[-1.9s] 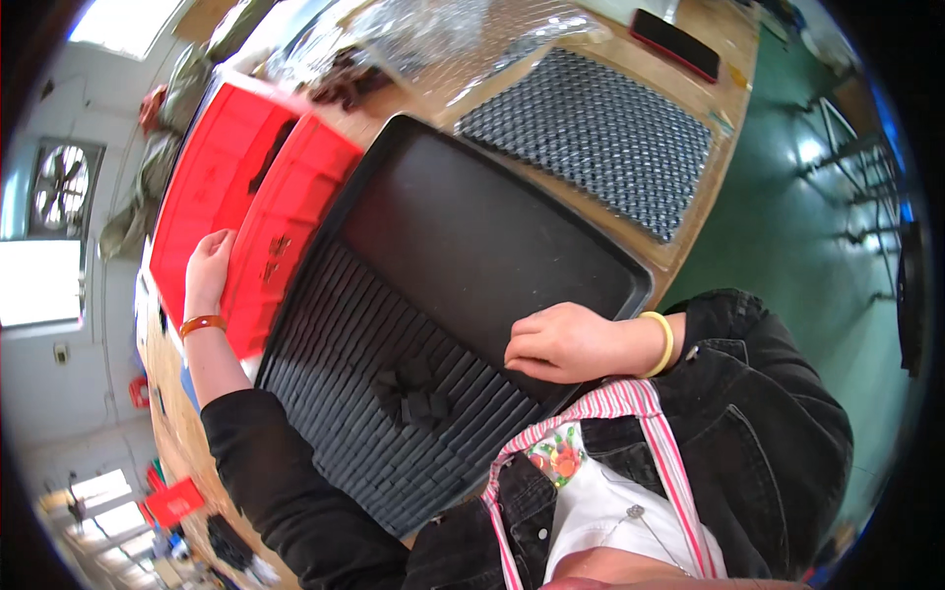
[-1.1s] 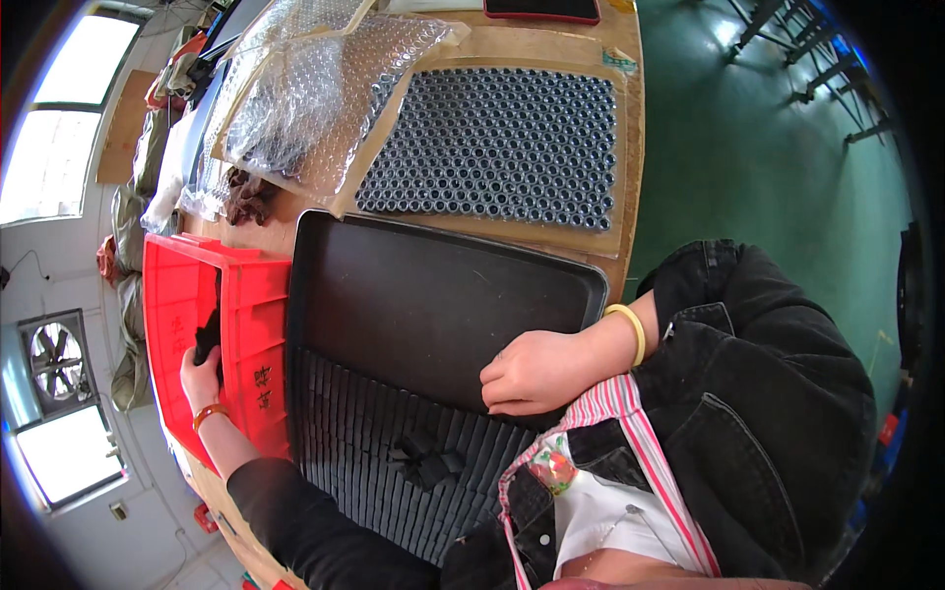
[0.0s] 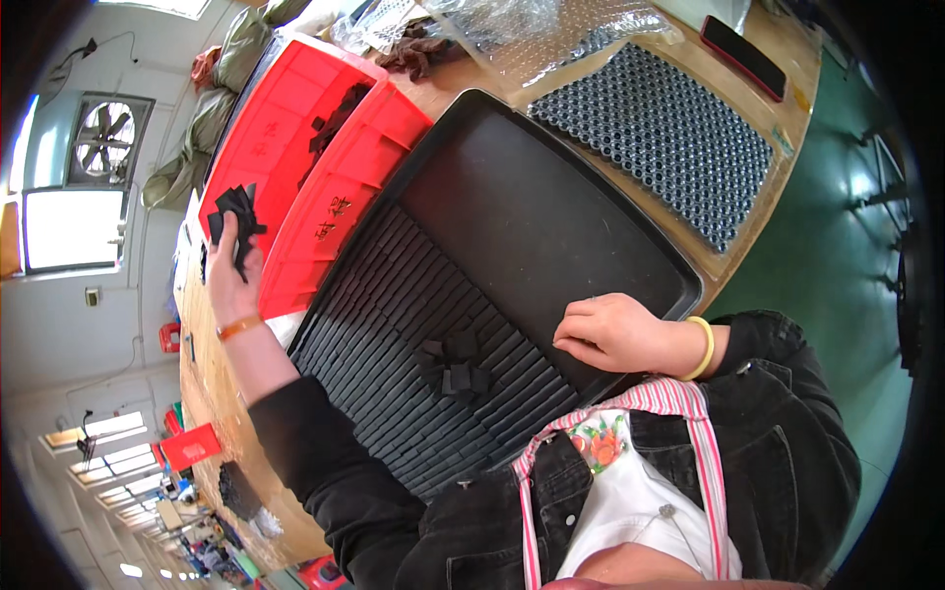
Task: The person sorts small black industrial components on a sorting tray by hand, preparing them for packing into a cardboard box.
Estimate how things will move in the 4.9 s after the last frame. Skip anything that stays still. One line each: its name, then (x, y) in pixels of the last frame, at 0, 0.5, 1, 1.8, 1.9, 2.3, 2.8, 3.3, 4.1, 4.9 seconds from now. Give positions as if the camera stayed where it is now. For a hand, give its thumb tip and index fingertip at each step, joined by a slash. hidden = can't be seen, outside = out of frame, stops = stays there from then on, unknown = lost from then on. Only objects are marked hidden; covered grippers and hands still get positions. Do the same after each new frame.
handful of small black components: (236, 218) (394, 347) (434, 333) stops
left hand: (233, 220)/(235, 221) (390, 342)/(378, 332) (384, 360)/(367, 339) (385, 352)/(378, 331) (385, 352)/(378, 332) (391, 344)/(385, 323) (393, 344)/(388, 325) (393, 341)/(390, 324) (399, 333)/(396, 315) (405, 340)/(403, 320)
right hand: (565, 348)/(570, 342) (562, 346)/(568, 339) (740, 137)/(757, 121) (752, 131)/(750, 134) (751, 133)/(749, 135) (757, 149)/(758, 146) (762, 157)/(766, 161) (762, 150)/(763, 155) (767, 148)/(769, 154) (750, 150)/(745, 160)

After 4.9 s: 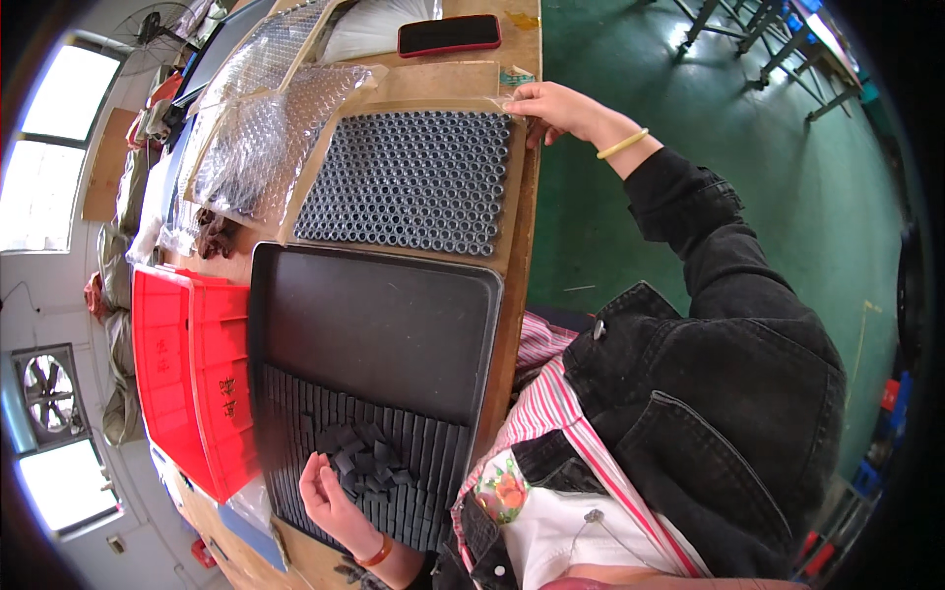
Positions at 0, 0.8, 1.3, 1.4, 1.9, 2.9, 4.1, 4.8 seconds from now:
cardboard pack of black rings with plastic wrap: (409, 180) (326, 106) (387, 203) (387, 198) (395, 182) (388, 180) (390, 190) (391, 187)
left hand: (323, 469)/(315, 455) (327, 470)/(319, 458) (352, 309)/(366, 300) (344, 290)/(357, 287) (465, 268)/(447, 233) (462, 251)/(468, 215) (499, 238)/(475, 253) (470, 235)/(452, 256)
right hand: (507, 109)/(513, 120) (427, 14)/outside (532, 206)/(525, 205) (528, 216)/(522, 214) (506, 258)/(508, 255) (494, 256)/(506, 260) (495, 251)/(496, 257) (484, 262)/(492, 269)

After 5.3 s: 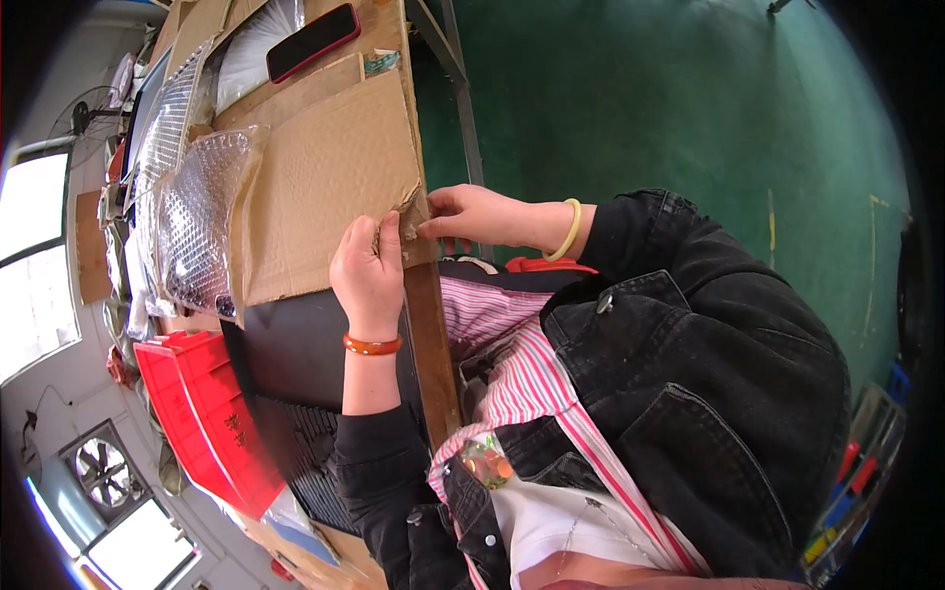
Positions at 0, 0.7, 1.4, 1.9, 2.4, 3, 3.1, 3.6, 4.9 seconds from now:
cardboard pack of black rings with plastic wrap: (325, 192) (326, 187) (322, 191) (322, 188) (319, 187) (327, 188) (324, 192) (325, 194) (320, 213)
left hand: (393, 216)/(379, 239) (412, 229)/(393, 193) (400, 217)/(387, 190) (398, 220)/(388, 193) (397, 218)/(386, 192) (409, 223)/(396, 233) (411, 228)/(398, 242) (401, 229)/(385, 250) (410, 191)/(394, 142)
right hand: (421, 230)/(427, 232) (422, 214)/(431, 230) (417, 209)/(435, 199) (426, 219)/(398, 142) (420, 204)/(421, 148) (424, 212)/(429, 218) (425, 216)/(428, 223) (428, 216)/(429, 227) (413, 218)/(418, 234)

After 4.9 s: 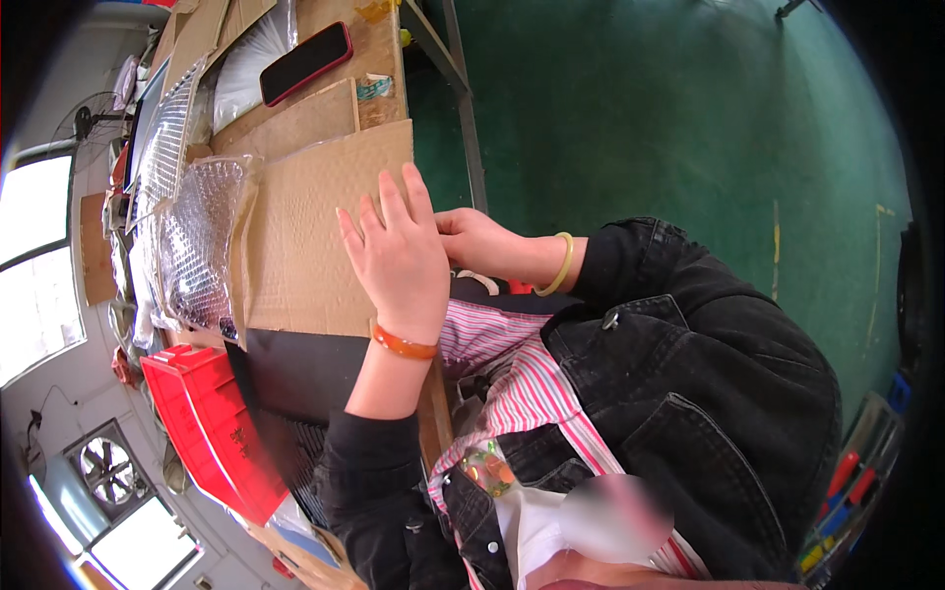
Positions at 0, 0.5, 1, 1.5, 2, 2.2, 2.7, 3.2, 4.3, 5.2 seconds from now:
cardboard pack of black rings with plastic wrap: (325, 236) (316, 239) (316, 233) (311, 231) (321, 231) (314, 243) (290, 258) (279, 267) (300, 243) (295, 250)
left hand: (414, 216)/(397, 167) (401, 220)/(395, 204) (389, 183)/(379, 153) (374, 185)/(349, 158) (298, 207)/(282, 172) (263, 216)/(245, 182) (140, 311)/(129, 301) (110, 369)/(93, 367) (215, 299)/(184, 288) (329, 315)/(338, 312)
right hand: (416, 240)/(421, 255) (411, 246)/(420, 256) (397, 150)/(394, 161) (386, 146)/(390, 148) (382, 156)/(393, 159) (381, 157)/(393, 161) (375, 150)/(385, 164) (379, 151)/(390, 164) (375, 132)/(385, 130) (287, 178)/(291, 128)

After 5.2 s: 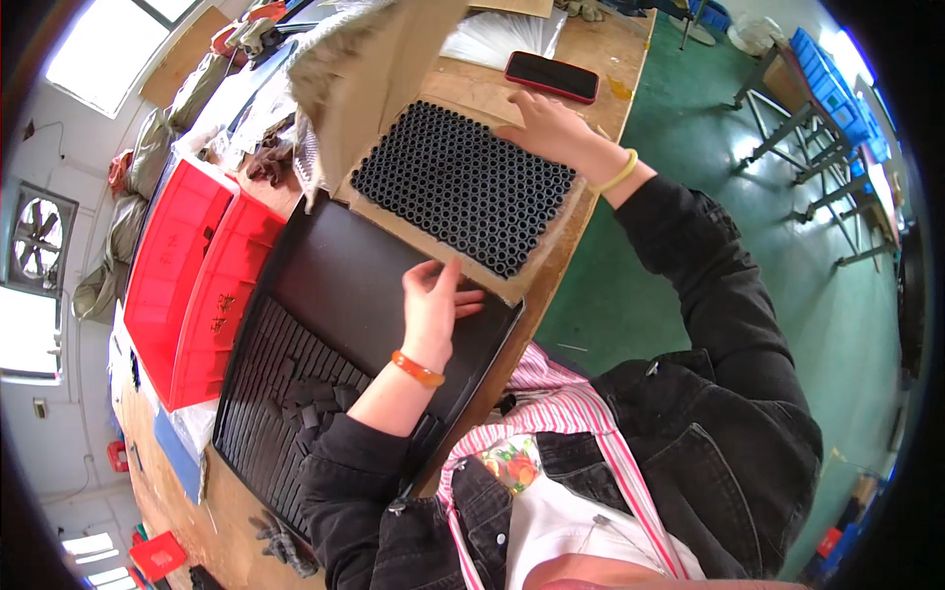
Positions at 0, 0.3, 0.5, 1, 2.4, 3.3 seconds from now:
cardboard pack of black rings with plastic wrap: (458, 189) (469, 180) (447, 171) (406, 225) (397, 214) (372, 197)
left hand: (456, 257)/(446, 264) (469, 242)/(479, 255) (415, 219)/(431, 232) (325, 262)/(326, 267) (332, 244)/(331, 254) (300, 196)/(309, 203)
right hand: (496, 137)/(517, 109) (513, 123)/(495, 114) (503, 124)/(485, 116) (414, 200)/(389, 146) (457, 188)/(482, 196) (441, 177)/(426, 184)

